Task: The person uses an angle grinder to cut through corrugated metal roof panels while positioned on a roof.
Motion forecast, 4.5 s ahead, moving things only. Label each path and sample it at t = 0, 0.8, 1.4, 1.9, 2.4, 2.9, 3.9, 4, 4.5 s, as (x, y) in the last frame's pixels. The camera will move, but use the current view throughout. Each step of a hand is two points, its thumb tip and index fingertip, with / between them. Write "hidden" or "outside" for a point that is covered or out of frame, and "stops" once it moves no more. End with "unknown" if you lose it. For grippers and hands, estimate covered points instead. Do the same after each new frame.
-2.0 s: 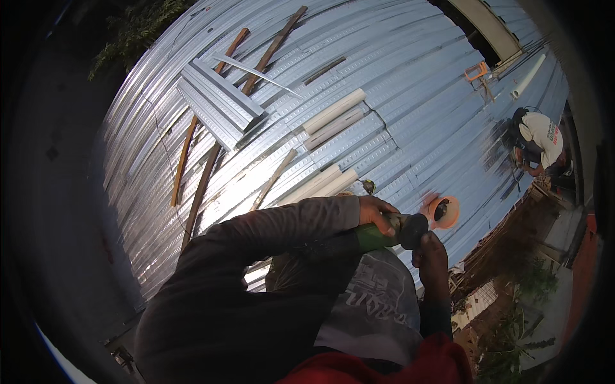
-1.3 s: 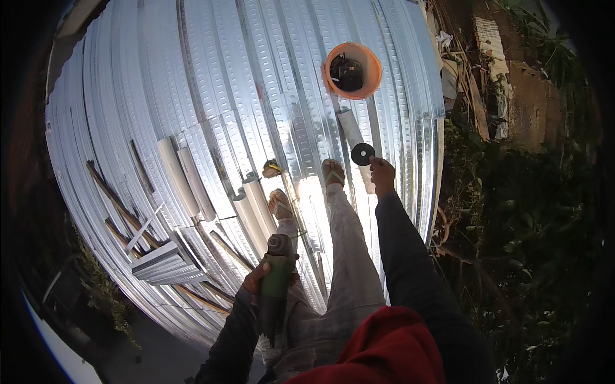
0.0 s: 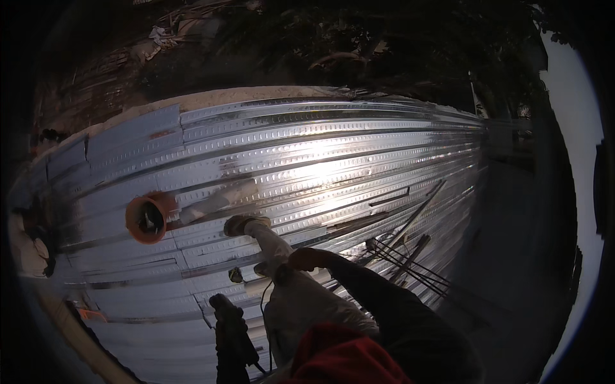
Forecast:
green angle grinder: (235, 331) (245, 322) (255, 341) (285, 328) (285, 327) (284, 327) outside outside outside
small worn black cutting disc: (283, 274) (321, 283) hidden hidden hidden hidden hidden hidden hidden
large dark cutting disc: hidden hidden hidden hidden hidden (143, 212) outside outside outside
left hand: (208, 305)/(219, 292) (201, 265)/(204, 252) (223, 296)/(225, 279) (256, 310)/(260, 296) (260, 279)/(264, 265) (268, 316)/(266, 296) outside outside outside
right hand: (294, 269)/(289, 267) (326, 278)/(326, 281) (416, 172)/(417, 177) (183, 228)/(185, 225) (154, 208)/(149, 198) (144, 212)/(148, 205) outside outside outside

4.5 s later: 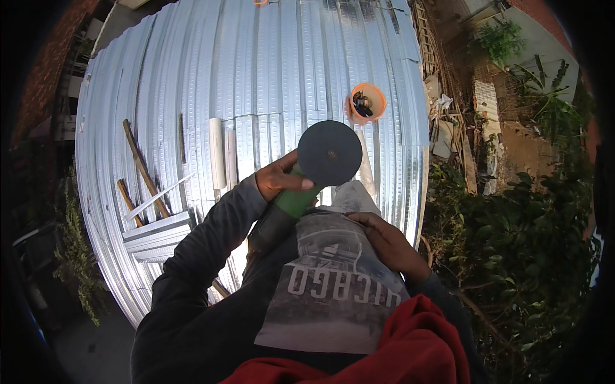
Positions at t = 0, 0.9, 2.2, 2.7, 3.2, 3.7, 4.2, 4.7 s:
green angle grinder: (293, 202) (287, 206) (285, 217) (286, 220) (287, 222) (284, 220) (267, 230) (260, 230)
large dark cutting disc: (330, 154) (321, 161) (299, 169) (277, 171) (269, 175) (264, 174) (252, 182) (248, 180)
metal grinder lock nut: hidden (334, 159) (297, 171) (273, 173) (265, 181) (259, 181) (247, 189) (243, 183)
left hand: (308, 184)/(321, 155) (303, 190)/(314, 159) (290, 204)/(298, 163) (284, 206)/(279, 166) (283, 208)/(270, 167) (278, 207)/(265, 165) (264, 214)/(258, 174) (257, 212)/(255, 177)
right hand: (365, 227)/(359, 210) (342, 174)/(335, 153) (308, 180)/(293, 159) (286, 178)/(269, 164) (279, 186)/(254, 172) (279, 192)/(261, 170) (267, 204)/(254, 179) (253, 191)/(236, 166)

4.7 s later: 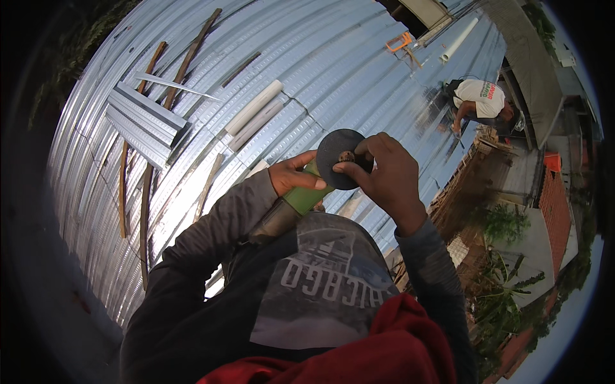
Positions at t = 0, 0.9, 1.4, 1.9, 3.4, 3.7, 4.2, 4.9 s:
green angle grinder: (302, 197) (311, 203) (307, 179) (379, 173) (196, 189) (172, 172) (146, 161) (143, 237)
large dark cutting disc: (344, 158) (345, 161) (316, 122) (372, 141) (182, 186) (162, 176) (139, 158) (155, 219)
metal grinder lock nut: (347, 157) (346, 160) (317, 120) (373, 140) hidden hidden hidden hidden
left hand: (324, 184)/(334, 160) (322, 194)/(330, 159) (325, 163)/(322, 130) (267, 261)/(256, 258) (148, 295)/(141, 296) (140, 297)/(145, 299) (105, 269)/(108, 269) (102, 154)/(105, 152)
right hand: (348, 169)/(356, 144) (369, 152)/(369, 171) (365, 170)/(341, 177) (373, 181)/(370, 167) (198, 201)/(202, 193) (172, 181)/(177, 173) (142, 171)/(149, 167) (141, 230)/(146, 232)

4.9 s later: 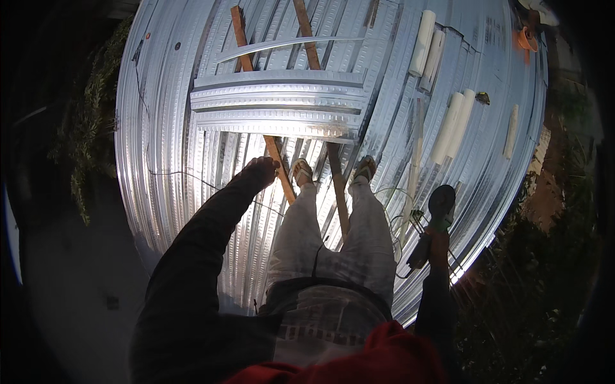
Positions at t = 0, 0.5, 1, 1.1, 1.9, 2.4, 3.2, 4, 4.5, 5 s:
green angle grinder: (434, 230) (399, 236) (398, 241) (406, 239) (450, 230) (449, 242) (413, 219) (402, 193) (425, 194) (392, 157)
large dark cutting disc: (442, 202) (405, 220) (402, 225) (408, 222) (461, 202) (455, 215) (410, 192) (405, 173) (429, 173) (384, 133)
short corrugated metal panel: (279, 106) (276, 107) (281, 110) (271, 107) (178, 49) (297, 44) (273, 109) (291, 107) (304, 115) (271, 116)
left hand: (276, 174)/(275, 168) (354, 105)/(356, 104) (332, 114)/(333, 110) (313, 105)/(314, 99) unknown
right hand: (429, 225)/(431, 223) (392, 235)/(396, 233) (391, 241)/(395, 237) (398, 241)/(402, 236) (443, 226)/(448, 219) (442, 239)/(448, 236) (406, 223)/(412, 214) (396, 197)/(401, 187) (419, 197)/(426, 187) (386, 160)/(390, 148)

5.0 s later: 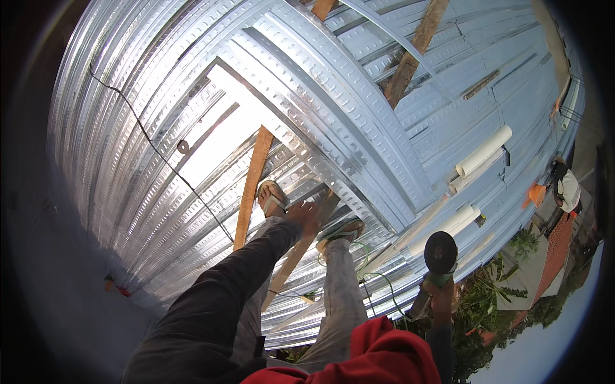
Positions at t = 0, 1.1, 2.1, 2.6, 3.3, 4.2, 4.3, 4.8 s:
green angle grinder: (432, 283) (392, 158) (429, 188) (354, 63) (287, 21) (284, 17) stops
large dark cutting disc: (440, 252) (402, 108) (417, 152) (321, 41) (252, 15) stops
metal grinder lock nut: (439, 252) (400, 107) (415, 152) (319, 42) (251, 16) stops
left hand: (318, 225)/(320, 209) (367, 214)/(367, 213) (295, 188)/(281, 171) (299, 145)/(265, 113) (306, 145)/(272, 112) unknown
right hand: (426, 284)/(434, 270) (386, 148)/(388, 145) (421, 191)/(424, 177) (339, 65)/(343, 54) (273, 29)/(287, 16) (272, 26)/(286, 10) stops

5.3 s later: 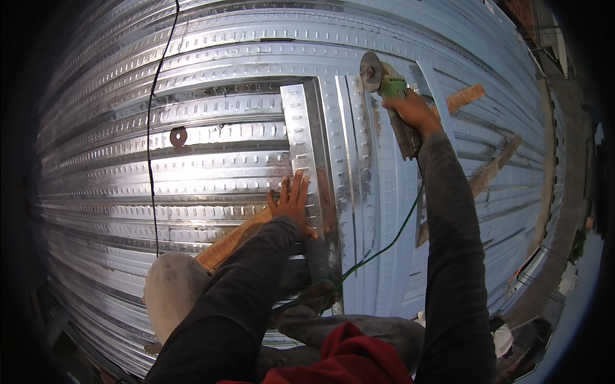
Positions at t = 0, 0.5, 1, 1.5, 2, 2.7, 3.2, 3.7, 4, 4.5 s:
green angle grinder: (396, 102) (398, 106) (399, 111) (400, 116) (400, 120) (401, 127) (401, 132) (404, 136) (404, 142) (402, 142)
large dark cutting disc: (371, 71) (371, 76) (372, 82) (373, 85) (374, 90) (376, 96) (377, 101) (378, 105) (380, 111) (378, 111)
metal grinder lock nut: (369, 71) (369, 77) (371, 82) (371, 86) (372, 90) (374, 95) (375, 100) (376, 105) (378, 111) (376, 110)
right hand: (384, 102)/(398, 96) (385, 108)/(399, 102) (386, 112)/(400, 106) (387, 118)/(402, 111) (389, 124)/(402, 115) (389, 130)/(402, 122) (390, 136)/(403, 126) (391, 139)/(402, 130) (393, 145)/(403, 135) (392, 145)/(401, 136)

